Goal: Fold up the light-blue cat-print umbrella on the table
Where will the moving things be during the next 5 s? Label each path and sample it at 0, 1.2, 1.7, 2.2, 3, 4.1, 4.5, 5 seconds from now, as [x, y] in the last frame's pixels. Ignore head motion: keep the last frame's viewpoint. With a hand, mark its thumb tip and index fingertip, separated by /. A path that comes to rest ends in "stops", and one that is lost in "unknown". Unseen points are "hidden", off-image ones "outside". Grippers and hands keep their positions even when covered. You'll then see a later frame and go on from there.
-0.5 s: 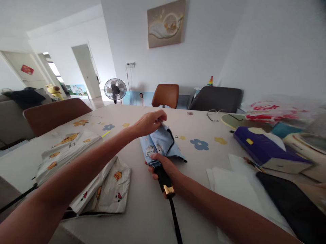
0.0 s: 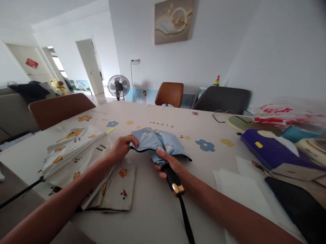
light-blue cat-print umbrella: [161, 149] [166, 148] [170, 147] [164, 148] [166, 143] [164, 149] [170, 150] [171, 151]
left hand: [133, 146]/[135, 149] [148, 148]/[156, 142] [165, 125]/[152, 114] [154, 121]/[153, 125] unknown
right hand: [157, 150]/[156, 157] [156, 157]/[158, 162] [157, 158]/[159, 166] [160, 151]/[164, 163] [159, 151]/[162, 162] [159, 150]/[157, 157] [160, 149]/[157, 157] [161, 150]/[160, 156]

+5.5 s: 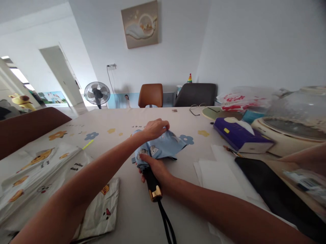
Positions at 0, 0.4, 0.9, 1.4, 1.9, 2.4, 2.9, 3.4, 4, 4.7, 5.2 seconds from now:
light-blue cat-print umbrella: [154, 150] [148, 151] [143, 151] [141, 151] [141, 152] [145, 151] [152, 141] [141, 147] [137, 145] [135, 141] [136, 147]
left hand: [165, 129]/[168, 130] [125, 133]/[131, 132] [115, 148]/[116, 148] [110, 148]/[111, 149] [120, 128]/[118, 136] [119, 130]/[119, 135] [146, 138]/[137, 126] [130, 126]/[130, 127] [123, 124]/[122, 124] [116, 122]/[119, 122] [122, 127]/[128, 127]
right hand: [141, 155]/[140, 162] [139, 155]/[139, 161] [147, 144]/[141, 157] [139, 157]/[142, 166] [138, 162]/[142, 172] [140, 159]/[144, 167] [140, 157]/[137, 150] [136, 169]/[137, 166] [132, 159]/[129, 157] [141, 149]/[122, 163] [132, 168]/[121, 166]

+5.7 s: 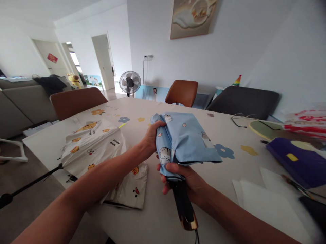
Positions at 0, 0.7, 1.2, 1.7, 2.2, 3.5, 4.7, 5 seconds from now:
light-blue cat-print umbrella: [179, 146] [184, 142] [182, 147] [172, 141] [165, 136] [176, 144] [182, 150] [183, 150]
left hand: [165, 123]/[169, 125] [180, 135]/[177, 140] [180, 138]/[176, 142] [171, 134]/[168, 132] [165, 127]/[163, 125] [176, 127]/[177, 131] [181, 141]/[179, 142] [182, 141]/[181, 142]
right hand: [166, 164]/[161, 162] [175, 151]/[174, 153] [185, 144]/[169, 156] [176, 145]/[171, 150] [176, 148]/[178, 152] [174, 158]/[165, 161] [168, 159]/[166, 164] [169, 161]/[167, 163]

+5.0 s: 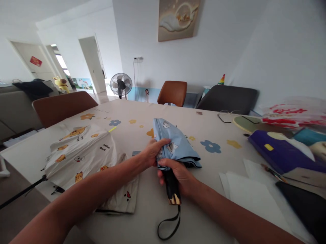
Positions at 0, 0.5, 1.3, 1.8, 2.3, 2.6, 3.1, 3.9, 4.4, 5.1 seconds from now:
light-blue cat-print umbrella: [172, 148] [177, 152] [176, 149] [166, 148] [165, 146] [164, 146] [165, 151] [163, 147] [165, 145] [175, 140]
left hand: [171, 140]/[170, 142] [174, 132]/[174, 123] [189, 118]/[197, 121] [134, 145]/[137, 147] [135, 145]/[136, 147] [128, 140]/[128, 143] [165, 146]/[174, 144] [168, 162]/[171, 141] [164, 153]/[166, 133] [175, 123]/[171, 124]
right hand: [159, 161]/[157, 163] [159, 160]/[162, 161] [160, 159]/[162, 160] [160, 155]/[163, 160] [161, 153]/[162, 159] [158, 162]/[163, 167] [157, 166]/[163, 168] [163, 149]/[165, 163] [161, 157]/[162, 165] [164, 158]/[170, 169]

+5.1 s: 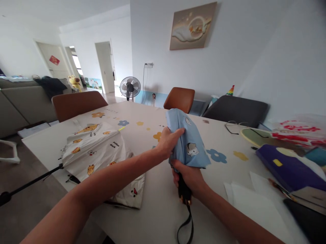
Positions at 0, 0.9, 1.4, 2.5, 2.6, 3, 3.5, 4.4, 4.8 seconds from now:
light-blue cat-print umbrella: [183, 145] [176, 149] [172, 154] [181, 158] [181, 158] [181, 153] [175, 153] [172, 153] [178, 152]
left hand: [184, 129]/[180, 130] [175, 131]/[171, 133] unknown
right hand: [171, 161]/[177, 172] [170, 157]/[165, 157] [163, 166]/[165, 172] [168, 163]/[170, 166] [168, 163]/[170, 167] [166, 162]/[168, 167] [167, 160]/[169, 164] [169, 161]/[171, 170] [167, 163]/[170, 177]

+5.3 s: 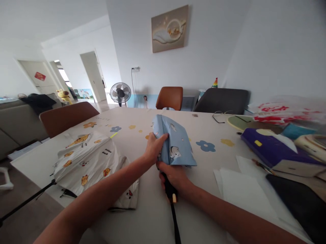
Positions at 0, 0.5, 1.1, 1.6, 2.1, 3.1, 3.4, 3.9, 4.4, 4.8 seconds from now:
light-blue cat-print umbrella: [172, 147] [166, 147] [165, 150] [170, 152] [171, 151] [174, 151] [174, 150] [166, 147] stops
left hand: [168, 134]/[162, 132] [163, 134]/[161, 134] [162, 136]/[160, 137] [166, 138]/[163, 139] [164, 129]/[162, 128] [192, 148]/[201, 150] [189, 135]/[196, 135] [139, 136]/[143, 137] [142, 145]/[140, 146] [142, 144]/[139, 146]
right hand: [158, 164]/[162, 173] [157, 160]/[158, 166] [158, 156]/[155, 154] [159, 158]/[158, 161] [160, 158]/[158, 161] unknown

